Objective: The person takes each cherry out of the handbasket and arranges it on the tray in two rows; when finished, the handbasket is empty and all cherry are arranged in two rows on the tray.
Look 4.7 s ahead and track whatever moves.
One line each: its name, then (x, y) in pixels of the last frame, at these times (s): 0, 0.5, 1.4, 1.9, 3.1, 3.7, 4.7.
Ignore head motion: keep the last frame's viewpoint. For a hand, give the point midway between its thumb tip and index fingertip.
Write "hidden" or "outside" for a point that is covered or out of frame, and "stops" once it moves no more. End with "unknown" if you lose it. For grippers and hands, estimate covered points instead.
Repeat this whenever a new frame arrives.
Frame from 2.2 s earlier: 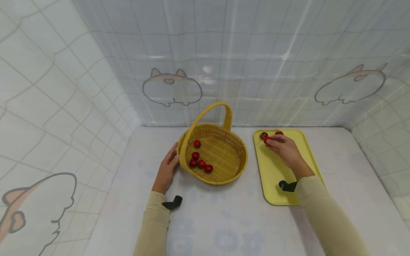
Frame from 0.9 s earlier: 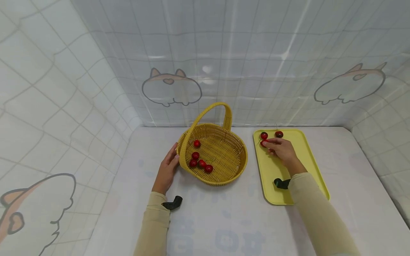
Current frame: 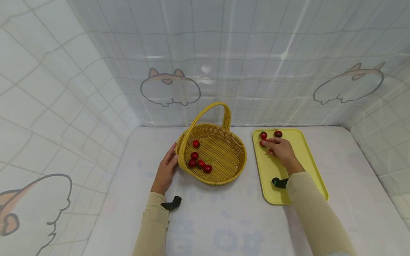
right hand: (260, 142) (260, 142) (260, 141) (262, 140) (233, 135) (207, 135) (194, 139)

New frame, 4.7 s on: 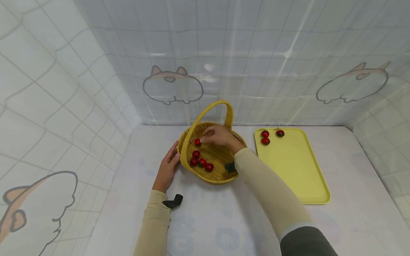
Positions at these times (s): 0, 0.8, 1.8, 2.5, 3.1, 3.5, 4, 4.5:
red cherry: (197, 142) (197, 142) (197, 142) (200, 140) (211, 136) (221, 133) (243, 133) (266, 135)
right hand: (196, 138) (193, 140) (192, 143) (195, 141) (204, 137) (213, 136) (237, 137) (261, 137)

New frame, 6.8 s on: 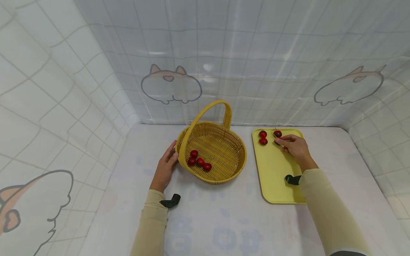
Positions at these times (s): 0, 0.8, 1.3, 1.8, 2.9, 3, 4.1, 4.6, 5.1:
right hand: (274, 140) (275, 139) (277, 138) (277, 133) (226, 141) (218, 144) (196, 160) (197, 165) (200, 169)

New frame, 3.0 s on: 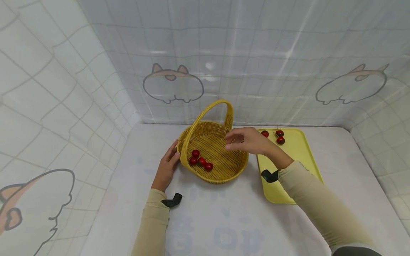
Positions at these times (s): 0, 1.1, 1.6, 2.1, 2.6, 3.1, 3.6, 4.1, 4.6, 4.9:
red cherry: (209, 166) (209, 166) (209, 168) (209, 169) (211, 168) (214, 165) (217, 159) (219, 154) (224, 151) (232, 146)
right hand: (220, 144) (198, 160) (198, 165) (202, 169) (204, 167) (207, 164) (209, 159) (212, 155) (218, 151) (225, 146)

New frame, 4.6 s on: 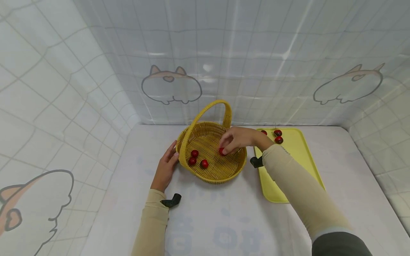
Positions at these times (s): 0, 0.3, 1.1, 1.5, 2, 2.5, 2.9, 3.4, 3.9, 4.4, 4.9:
red cherry: (222, 151) (230, 146) (253, 141) (259, 146) (265, 150) stops
right hand: (216, 152) (224, 147) (247, 139) (255, 144) (260, 150) stops

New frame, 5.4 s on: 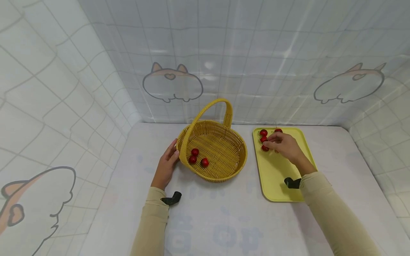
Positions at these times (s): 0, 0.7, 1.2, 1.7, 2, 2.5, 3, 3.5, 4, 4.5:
right hand: (261, 143) (239, 138) (216, 141) (204, 145) (200, 150) (198, 158) (197, 162) (197, 164) (198, 164) (201, 164)

